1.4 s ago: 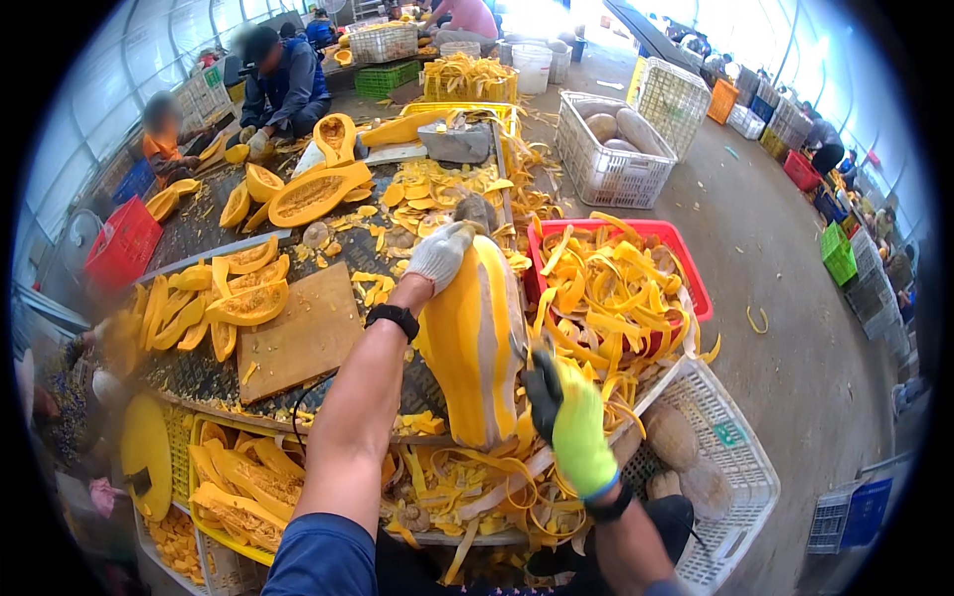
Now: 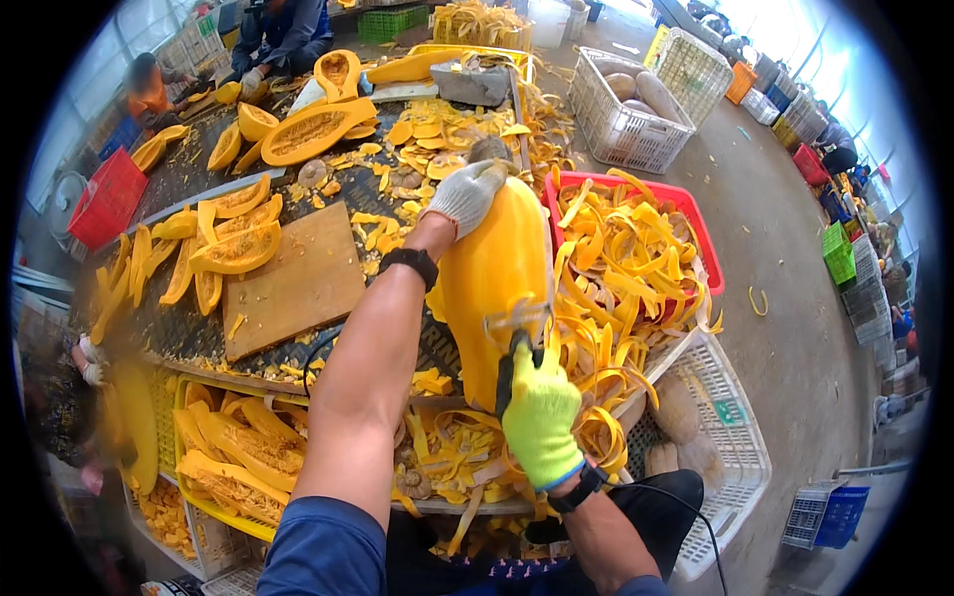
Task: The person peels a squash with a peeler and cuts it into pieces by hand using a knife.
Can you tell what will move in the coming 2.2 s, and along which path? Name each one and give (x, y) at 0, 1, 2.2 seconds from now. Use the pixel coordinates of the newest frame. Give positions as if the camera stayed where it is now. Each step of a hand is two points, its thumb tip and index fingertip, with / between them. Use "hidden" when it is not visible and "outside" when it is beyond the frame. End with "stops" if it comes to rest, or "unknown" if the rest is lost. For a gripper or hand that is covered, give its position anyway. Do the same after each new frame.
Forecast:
metal peeler with dark handle: (519, 323) (498, 314) (535, 206)
left hand: (498, 171)/(504, 171) (480, 170)/(483, 168) (488, 233)/(467, 212)
right hand: (518, 377)/(521, 348) (507, 370)/(504, 332) (531, 224)/(540, 224)

